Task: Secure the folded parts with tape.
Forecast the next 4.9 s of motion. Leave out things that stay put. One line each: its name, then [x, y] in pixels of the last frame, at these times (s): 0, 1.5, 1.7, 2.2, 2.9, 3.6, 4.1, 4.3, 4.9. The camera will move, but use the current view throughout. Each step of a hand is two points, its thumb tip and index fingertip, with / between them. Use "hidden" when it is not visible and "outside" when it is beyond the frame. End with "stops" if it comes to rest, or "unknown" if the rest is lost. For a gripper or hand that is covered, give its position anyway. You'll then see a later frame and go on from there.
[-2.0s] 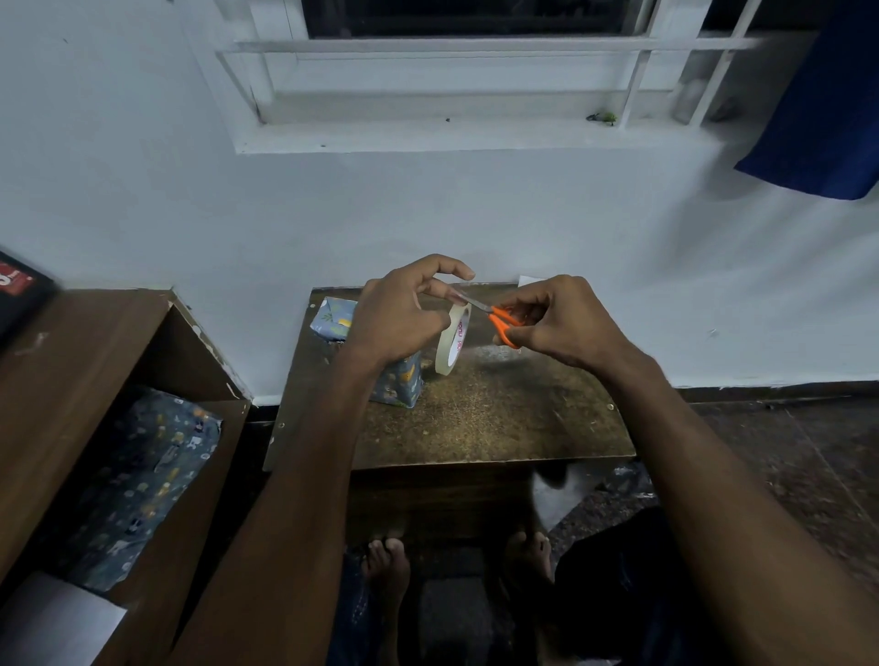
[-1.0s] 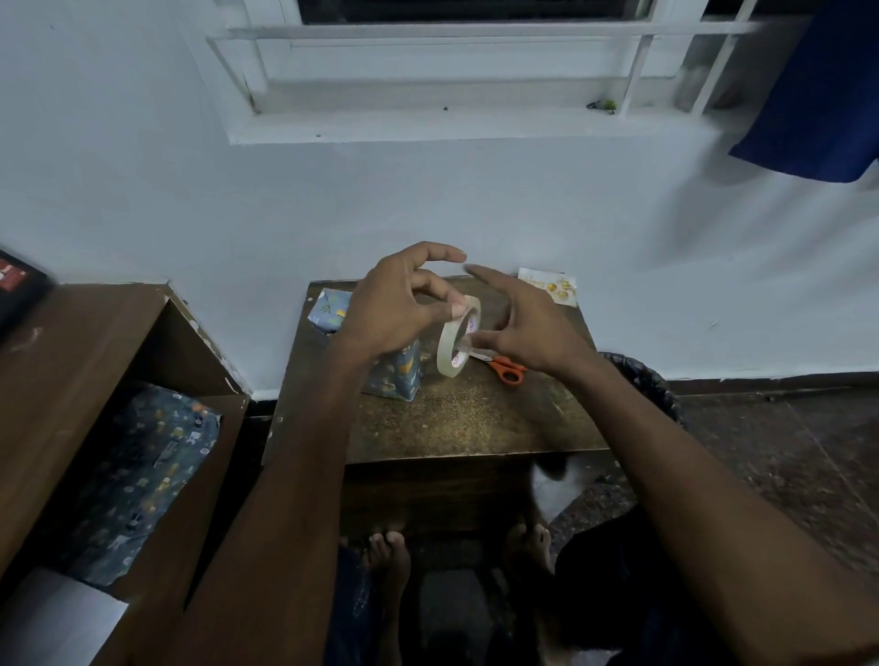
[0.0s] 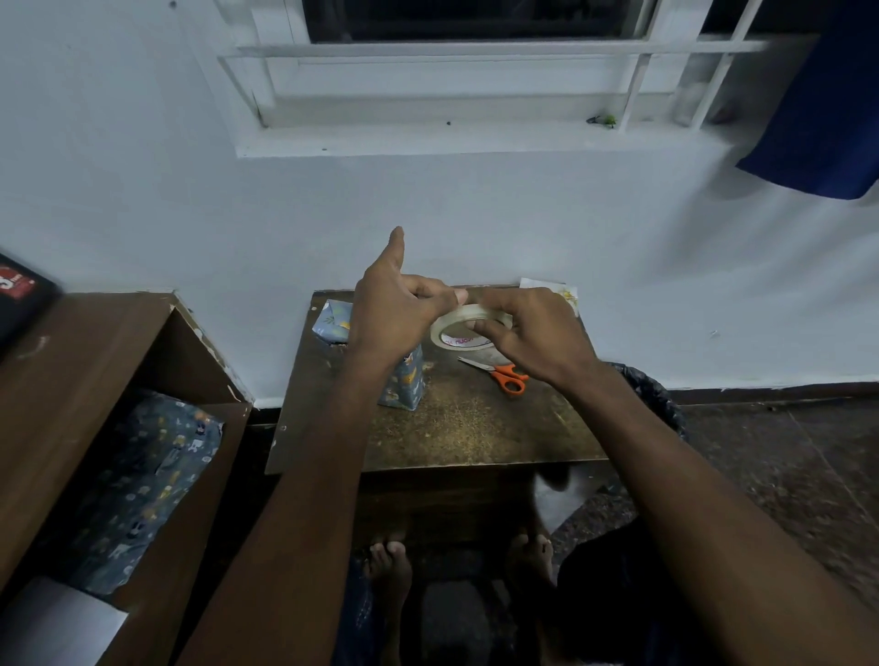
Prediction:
roll of clear tape: [470, 328] [489, 359] stops
box wrapped in blue patterned paper: [394, 368] [366, 366] [370, 369] [371, 370] [371, 371] [366, 371] [366, 369] [369, 368] [394, 344]
left hand: [468, 292]/[394, 230] [317, 300]/[355, 304] [331, 301]/[379, 303] [320, 294]/[370, 296] [316, 294]/[373, 306] [309, 302]/[362, 312] [321, 296]/[363, 304] [350, 314]/[349, 286] [413, 365]/[373, 298]
right hand: [471, 318]/[457, 300] [372, 381]/[384, 339] [380, 379]/[387, 337] [397, 335]/[387, 337] [388, 346]/[398, 327] [386, 343]/[377, 327] [373, 365]/[411, 352] [357, 382]/[396, 331] [437, 321]/[428, 284]

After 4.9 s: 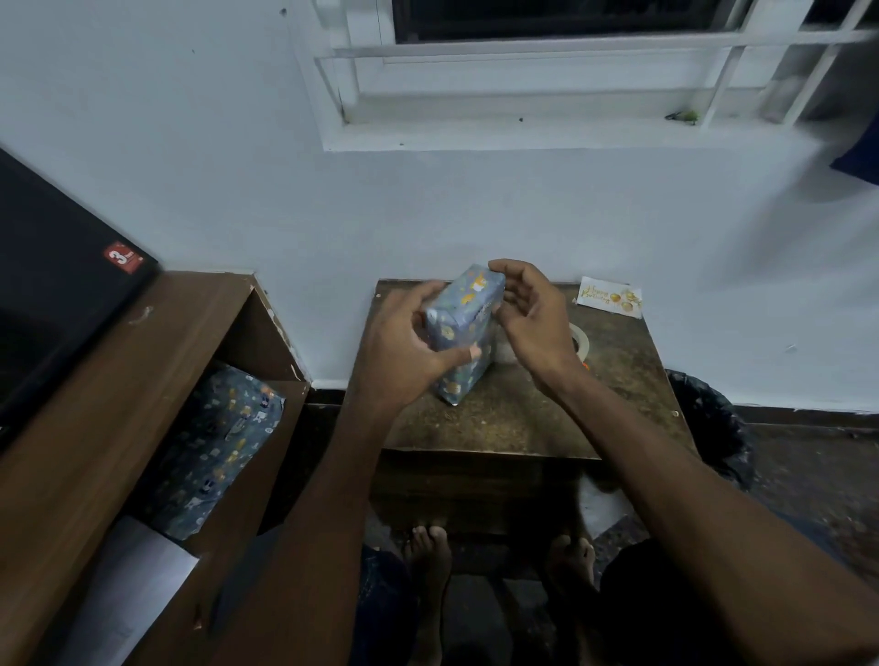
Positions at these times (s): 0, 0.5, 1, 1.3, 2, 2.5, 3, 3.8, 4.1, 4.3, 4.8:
orange-handled scissors: [580, 371] [580, 371] [580, 371] [580, 371] [580, 371] hidden hidden [564, 366] [562, 366] [559, 365] [544, 359]
roll of clear tape: [577, 343] [544, 344] [552, 321] [553, 333] [540, 338] [565, 337] [559, 336] [546, 340] [550, 339] [547, 338] [536, 339]
box wrapped in blue patterned paper: [463, 330] [483, 332] [506, 322] [529, 335] stops
left hand: [478, 351]/[443, 286] [508, 340]/[478, 268] [475, 286]/[483, 274] [479, 299]/[506, 277] [508, 283]/[511, 284] [509, 271]/[512, 277] [509, 271]/[509, 272] [532, 294]/[527, 266] [532, 294]/[533, 266] [528, 294]/[528, 266] [521, 295]/[511, 266]
right hand: [502, 311]/[495, 275] [541, 353]/[537, 336] [567, 317]/[570, 332] [569, 308]/[546, 313] [543, 308]/[521, 315] [527, 320]/[512, 329] [536, 337]/[514, 337] [576, 369]/[571, 366] [572, 366]/[564, 364] [572, 361]/[556, 351] [570, 355]/[561, 344]

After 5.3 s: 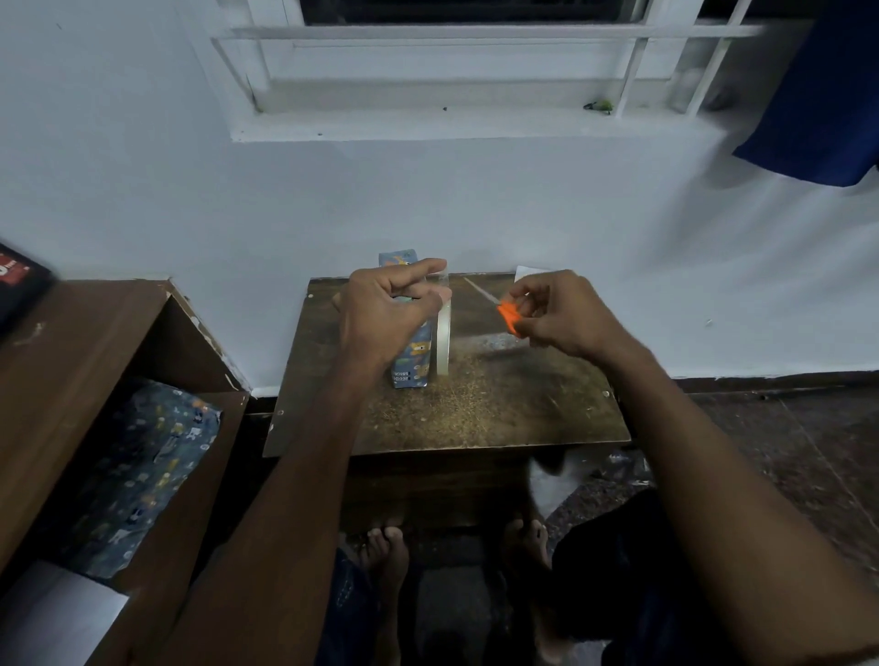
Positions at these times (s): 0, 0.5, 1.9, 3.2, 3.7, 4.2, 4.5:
orange-handled scissors: [503, 310] [493, 313] [496, 355] stops
roll of clear tape: [444, 338] [449, 336] [452, 334] [477, 316] [460, 327] stops
box wrapped in blue patterned paper: [413, 346] [413, 346] [413, 346] [413, 346] [413, 346] [359, 314] [356, 315]
left hand: [446, 288]/[435, 260] [455, 288]/[460, 252] [449, 295]/[450, 250] [372, 238]/[364, 215] [327, 243]/[389, 253] [319, 270]/[383, 284] [328, 277]/[387, 294]
right hand: [522, 329]/[509, 315] [504, 332]/[487, 308] [507, 351]/[496, 340] [489, 321]/[479, 311] [424, 327]/[423, 276] [391, 323]/[404, 301] [392, 327]/[406, 302]

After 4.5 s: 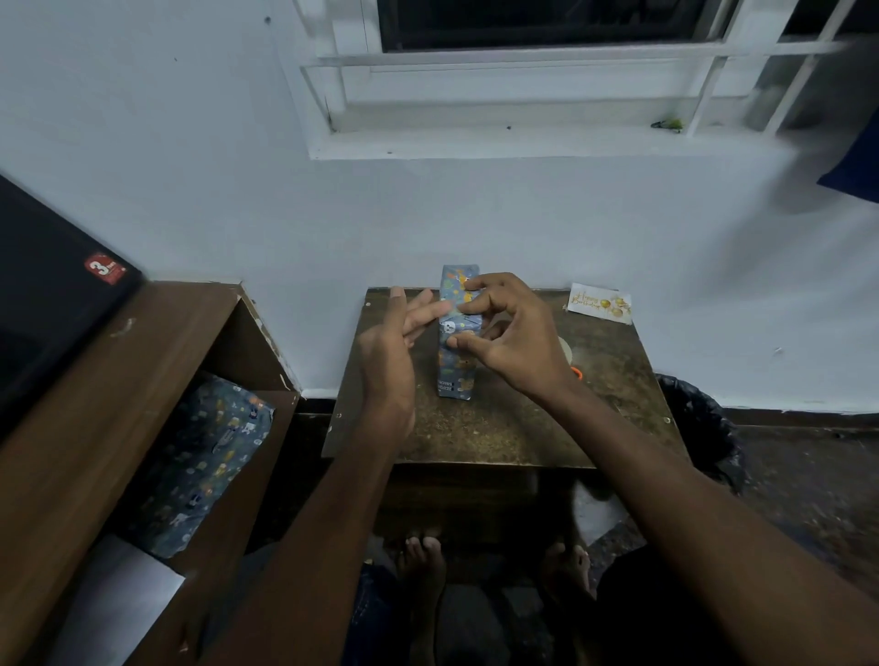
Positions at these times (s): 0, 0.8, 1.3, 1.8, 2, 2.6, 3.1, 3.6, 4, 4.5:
box wrapped in blue patterned paper: [459, 334] [458, 336] [458, 337] [453, 336] [455, 335] [455, 331] [479, 315] [477, 318] [466, 310] [452, 333]
left hand: [398, 290]/[451, 308] [400, 282]/[444, 307] [403, 277]/[449, 302] [403, 279]/[444, 303] [402, 277]/[438, 294] [396, 279]/[431, 296] [472, 309]/[434, 277] [436, 294]/[446, 287] [428, 290]/[436, 297] [436, 302]/[437, 306]
right hand: [452, 340]/[467, 317] [459, 312]/[464, 321] [463, 318]/[457, 308] [464, 323]/[449, 303] [477, 327]/[450, 304] [470, 333]/[439, 305] [457, 325]/[494, 282] [523, 288]/[510, 302] [491, 330]/[476, 309] [494, 288]/[473, 321]

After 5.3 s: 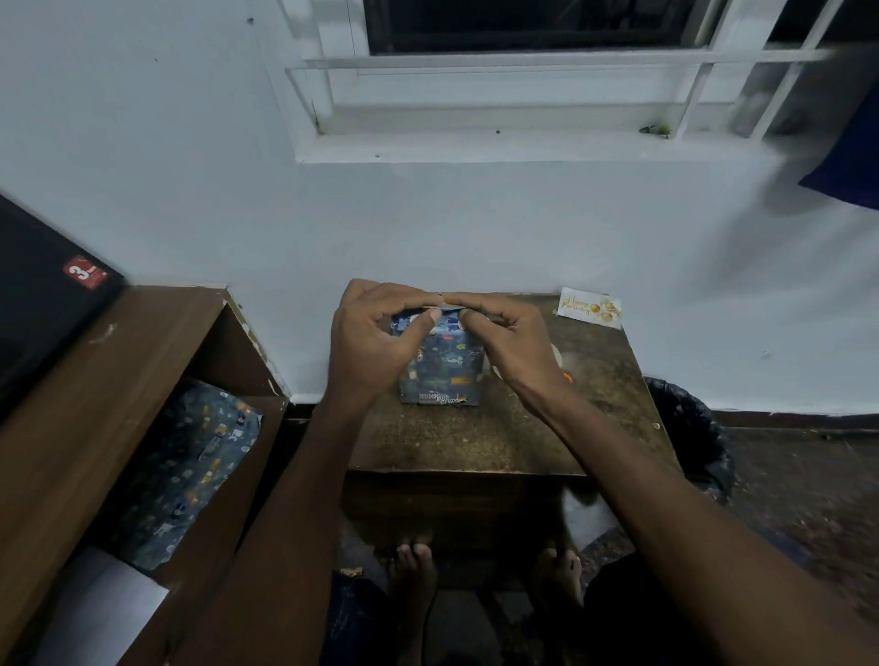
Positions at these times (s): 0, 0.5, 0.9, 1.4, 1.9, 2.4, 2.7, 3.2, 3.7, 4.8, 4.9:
orange-handled scissors: [567, 378] [567, 378] [567, 378] [567, 378] [567, 378] [567, 378] [567, 378] [567, 378] [567, 378] [541, 369] [545, 376]
roll of clear tape: [555, 357] [555, 357] [555, 357] [521, 362] [523, 358] [523, 335] [514, 341] [531, 365] [532, 367] [514, 363] [513, 364]
box wrapped in blue patterned paper: [441, 356] [445, 356] [456, 364] [464, 369] stops
left hand: [431, 311]/[432, 297] [421, 301]/[426, 321] [462, 293]/[495, 263] [465, 292]/[493, 273] [492, 295]/[505, 285] [514, 293]/[518, 299] [520, 300]/[515, 296] [501, 277]/[501, 276] [522, 324]/[517, 283] [517, 318]/[519, 289] [516, 318]/[520, 289]
right hand: [471, 313]/[453, 296] [459, 331]/[456, 314] [469, 343]/[462, 328] [509, 359]/[515, 349] [539, 389]/[535, 374] [549, 316]/[533, 307] [536, 315]/[519, 313] [522, 344]/[515, 345] [527, 342]/[523, 342] [554, 364]/[549, 351] [554, 367]/[553, 351]

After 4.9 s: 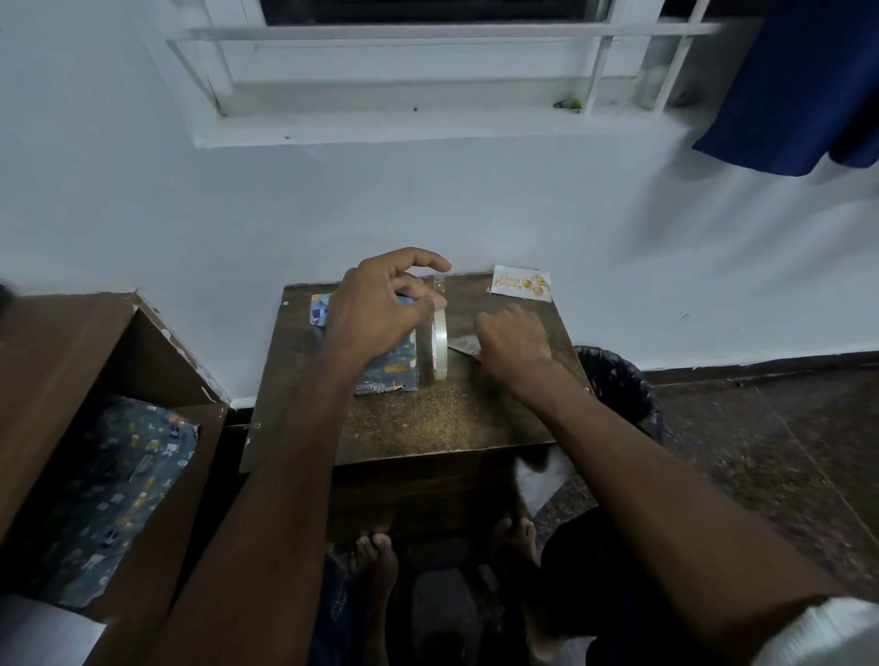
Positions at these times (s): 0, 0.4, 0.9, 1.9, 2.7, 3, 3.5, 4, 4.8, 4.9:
orange-handled scissors: [470, 353] [501, 301] [485, 313] [473, 304] [458, 340] [458, 340] [458, 340] [458, 340] hidden hidden
left hand: [441, 297]/[442, 268] [437, 293]/[445, 264] [434, 294]/[444, 262] [436, 296]/[444, 261] [444, 306]/[437, 250] [445, 309]/[434, 247] [444, 292]/[410, 232] [446, 283]/[395, 222] [317, 220]/[370, 211] [303, 220]/[369, 218]
right hand: [488, 343]/[487, 328] [521, 314]/[499, 309] [494, 340]/[488, 319] [487, 328]/[478, 310] [480, 332]/[471, 288] [441, 322]/[443, 341] [444, 315]/[456, 334] [460, 308]/[456, 312] [452, 313]/[456, 305] [422, 291]/[425, 268]

